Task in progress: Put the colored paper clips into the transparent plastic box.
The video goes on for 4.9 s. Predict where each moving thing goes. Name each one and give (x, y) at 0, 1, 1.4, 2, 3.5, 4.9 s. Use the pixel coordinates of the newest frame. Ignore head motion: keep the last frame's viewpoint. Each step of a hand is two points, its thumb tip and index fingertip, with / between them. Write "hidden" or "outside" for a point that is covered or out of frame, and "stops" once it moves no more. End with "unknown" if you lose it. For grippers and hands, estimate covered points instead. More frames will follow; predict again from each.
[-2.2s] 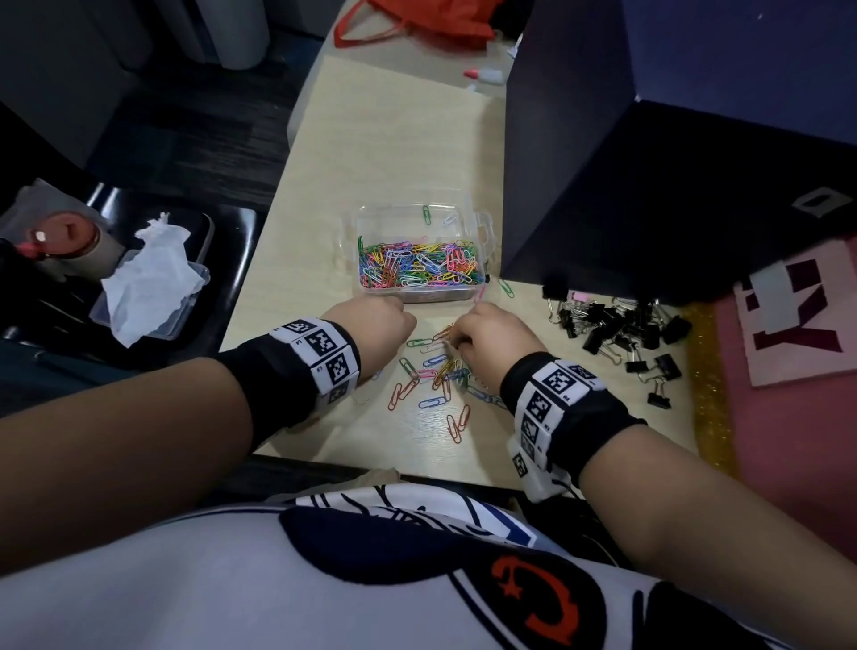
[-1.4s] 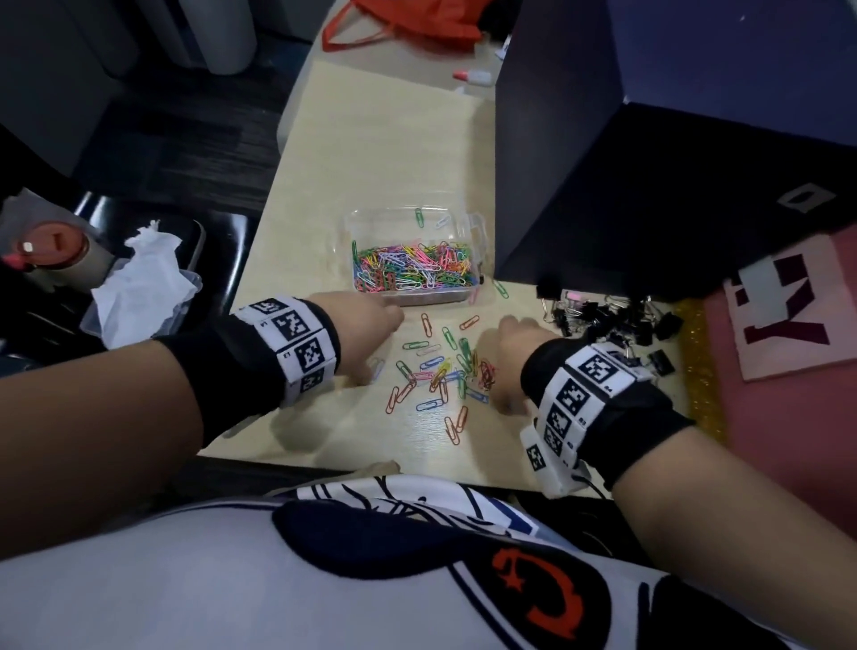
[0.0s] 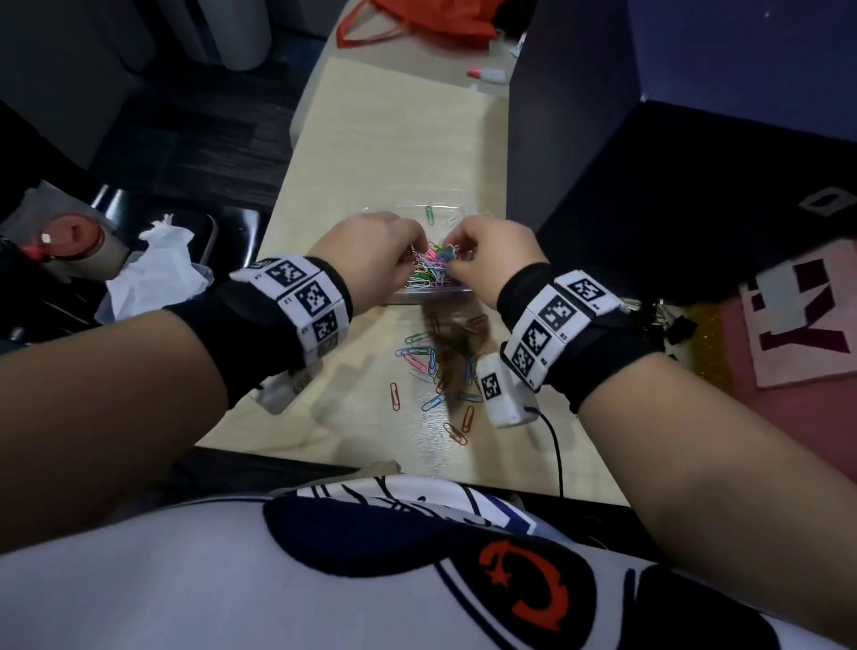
bunch of colored paper clips: (431, 365) (436, 372) (437, 368) (437, 368) (430, 259) (438, 258)
left hand: (414, 262)/(421, 243) (409, 370)/(410, 347) (414, 332)/(415, 332) (420, 305)/(432, 288) (412, 262)/(412, 260) (408, 260)/(420, 245)
right hand: (448, 261)/(445, 245) (462, 379)/(451, 354) (471, 336)/(458, 332) (503, 372)/(506, 327) (441, 276)/(437, 265) (466, 261)/(453, 250)

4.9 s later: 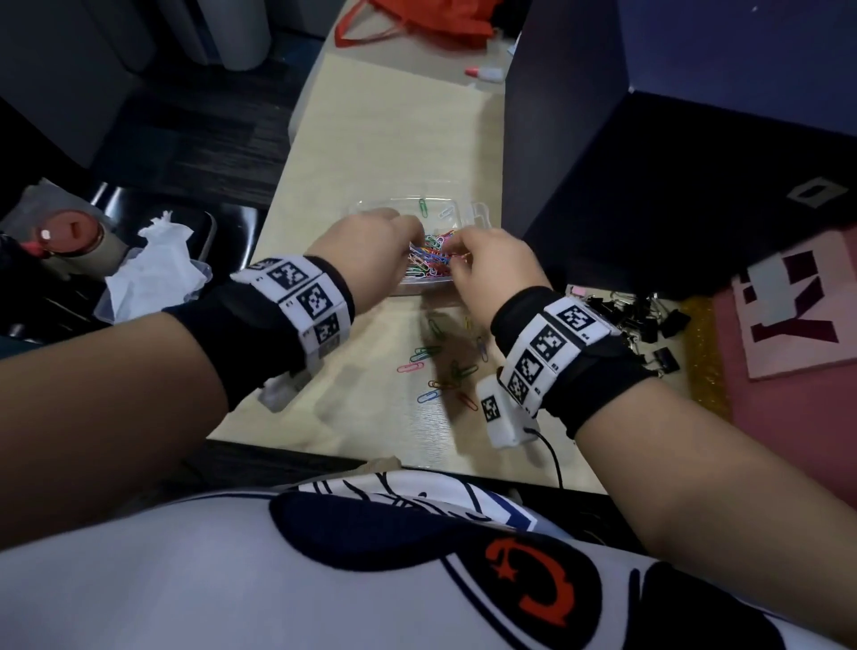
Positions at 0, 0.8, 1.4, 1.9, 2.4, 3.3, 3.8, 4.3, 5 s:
small bunch of colored paper clips: (443, 373) (443, 373) (443, 373) (443, 373) (443, 373) (439, 372) (442, 352) (444, 333) hidden
left hand: (403, 252)/(415, 238) (411, 355)/(423, 347) (406, 342)/(414, 334) (415, 335)/(416, 332) (415, 259)/(424, 242) (412, 350)/(413, 346) (392, 334)/(389, 333) (400, 307)/(401, 306) (350, 238)/(342, 228)
right hand: (460, 254)/(448, 243) (501, 327)/(486, 290) (447, 389)/(451, 346) (457, 330)/(450, 330) (476, 308)/(478, 294) (465, 371)/(455, 344) (431, 377)/(438, 344) (456, 335)/(445, 325) (458, 318)/(476, 328)

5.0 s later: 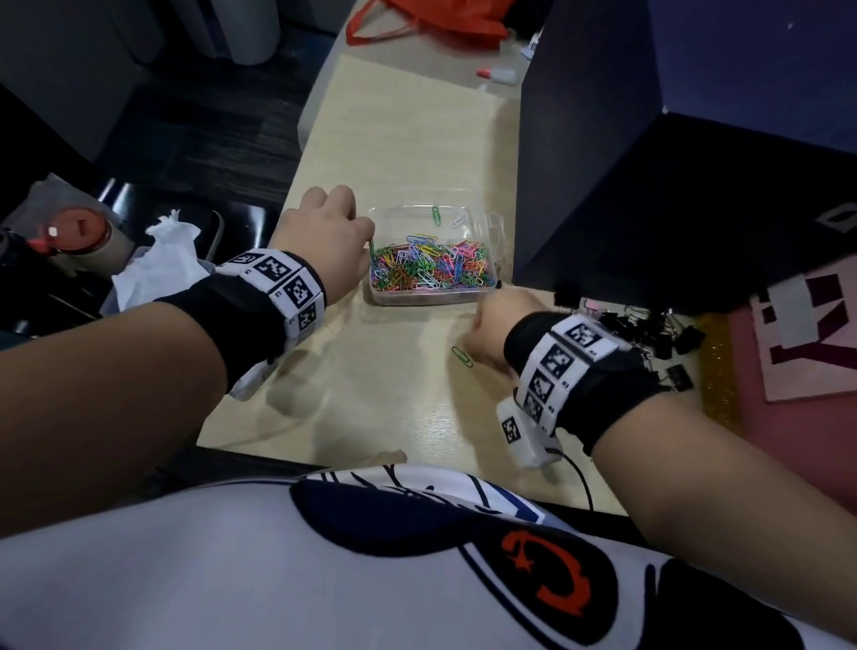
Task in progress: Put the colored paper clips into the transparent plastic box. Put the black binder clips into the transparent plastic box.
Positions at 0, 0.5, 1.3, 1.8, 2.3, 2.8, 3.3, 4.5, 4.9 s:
transparent plastic box: (431, 255) (435, 253) (421, 291) (413, 308) (402, 309) (404, 308) (400, 304) (406, 299) (409, 303)
left hand: (363, 247)/(355, 237) (379, 263)/(373, 253) (402, 289)/(408, 245) (398, 330)/(402, 259) (405, 340)/(395, 268) (408, 325)/(384, 256) (408, 324)/(383, 257) (400, 318)/(385, 255) (406, 329)/(403, 282)
right hand: (471, 331)/(489, 342) (476, 341)/(475, 347) (481, 298)/(459, 290) (464, 313)/(457, 302) (467, 317)/(467, 313) (426, 296)/(443, 291) (424, 307)/(422, 286) (435, 295)/(441, 300) (451, 310)/(452, 314)

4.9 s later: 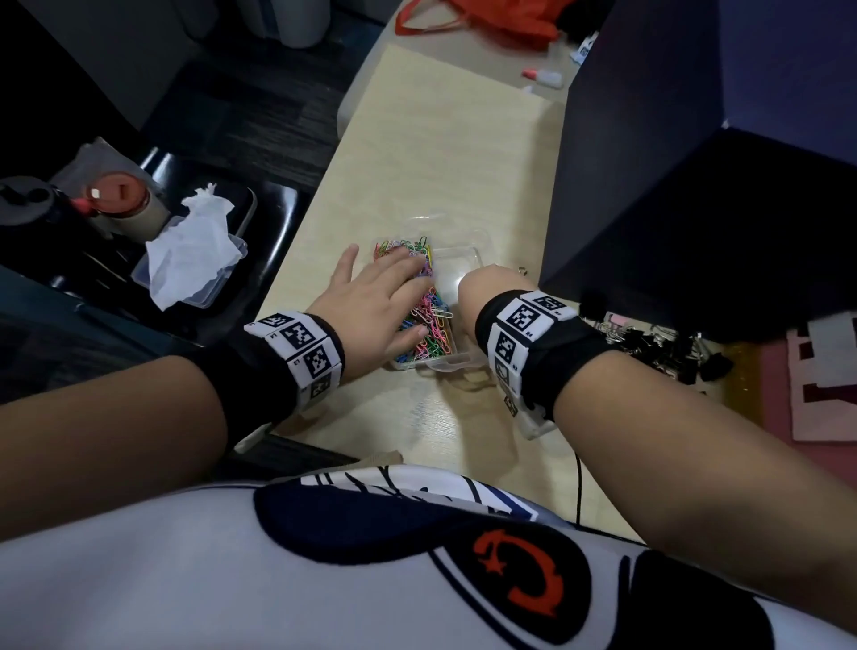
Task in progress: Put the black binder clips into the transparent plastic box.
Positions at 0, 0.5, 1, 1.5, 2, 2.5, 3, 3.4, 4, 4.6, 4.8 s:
transparent plastic box: (433, 299) (435, 301) (435, 298) (439, 296) (442, 298) (446, 288) (431, 275) (444, 261) (457, 298) stops
left hand: (427, 325)/(428, 277) (417, 338)/(427, 312) (421, 353)/(435, 319) (427, 327)/(433, 264) (429, 325)/(435, 264) (427, 309)/(444, 246) (439, 341)/(456, 347) (403, 305)/(428, 313) (359, 350)/(400, 365) (438, 296)/(436, 296) (438, 293)/(430, 296)
right hand: (473, 310)/(474, 314) (456, 298)/(457, 305) (463, 311)/(474, 310) (462, 302)/(477, 312) (456, 293)/(464, 300) (517, 310)/(517, 312) (545, 322)/(512, 273) (539, 334)/(516, 307) (515, 308)/(511, 303) (507, 321)/(507, 314) (505, 321)/(504, 311)

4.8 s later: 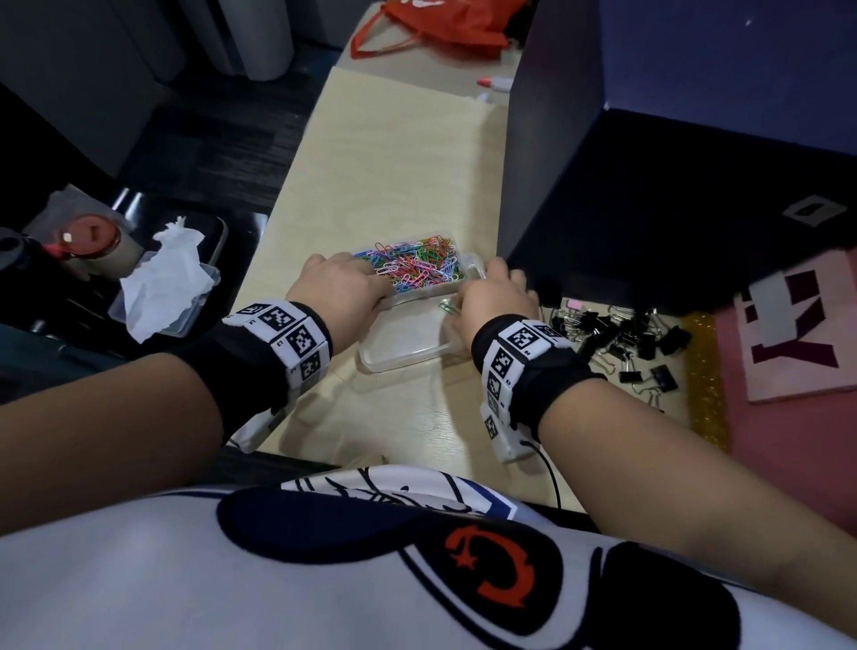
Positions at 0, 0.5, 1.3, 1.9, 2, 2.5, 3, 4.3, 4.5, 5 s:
transparent plastic box: (415, 302) (412, 305) (400, 273) stops
bunch of black binder clips: (621, 336) (621, 336) (611, 332) (534, 347) (534, 347) (513, 351) (496, 300) (483, 311) (408, 302) (408, 302)
few black binder clips: hidden hidden hidden (475, 381) (477, 380) (458, 329) hidden (377, 309) (377, 308) (361, 309)
left hand: (390, 295)/(385, 299) (380, 300)/(392, 299) (453, 324)/(444, 319) (480, 397)/(511, 348) (478, 397)/(510, 350) (428, 375)/(454, 354) (420, 305)/(430, 291) (396, 314)/(380, 289) (398, 312)/(387, 287) (459, 400)/(494, 370)
right hand: (462, 316)/(460, 307) (449, 284)/(454, 278) (553, 345)/(591, 312) (599, 345)/(650, 345) (577, 348)/(623, 345) (516, 366)/(514, 338) (485, 305)/(489, 284) (491, 315)/(494, 306) (461, 278)/(466, 262) (507, 339)/(509, 312)

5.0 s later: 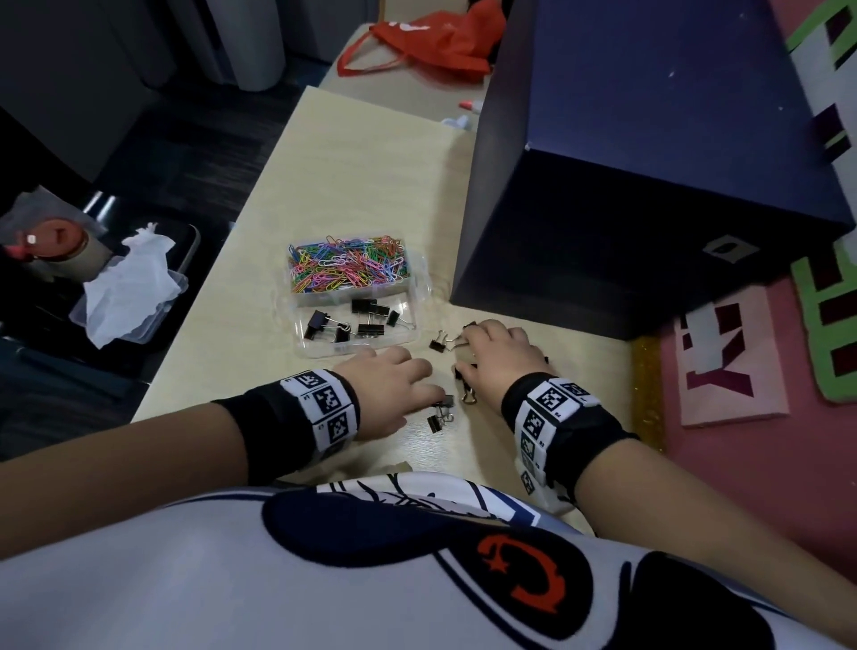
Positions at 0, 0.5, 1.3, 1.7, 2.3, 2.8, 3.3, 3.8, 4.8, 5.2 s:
few black binder clips: (466, 369) (466, 361) (397, 320) (400, 321) (400, 321) (400, 321) hidden hidden hidden hidden
few black binder clips: hidden hidden hidden (448, 360) (448, 360) (436, 354) (435, 358) (444, 351) (389, 307) (389, 307)
black binder clip: hidden hidden hidden hidden hidden hidden hidden hidden (444, 350) (420, 371)
left hand: (406, 417)/(444, 388) (424, 422)/(448, 412) (353, 337)/(355, 310) (380, 407)/(398, 380) (387, 372)/(394, 342) (332, 329)/(332, 302) (391, 422)/(436, 415) (359, 388)/(373, 381) (407, 379)/(454, 349) (383, 389)/(407, 365)
right hand: (457, 358)/(462, 331) (455, 380)/(457, 348) (394, 296)/(397, 271) (458, 371)/(528, 362) (469, 377)/(477, 369) (444, 339)/(457, 329) (434, 383)/(426, 327) (450, 356)/(454, 335) (533, 394)/(545, 376) (433, 402)/(441, 358)

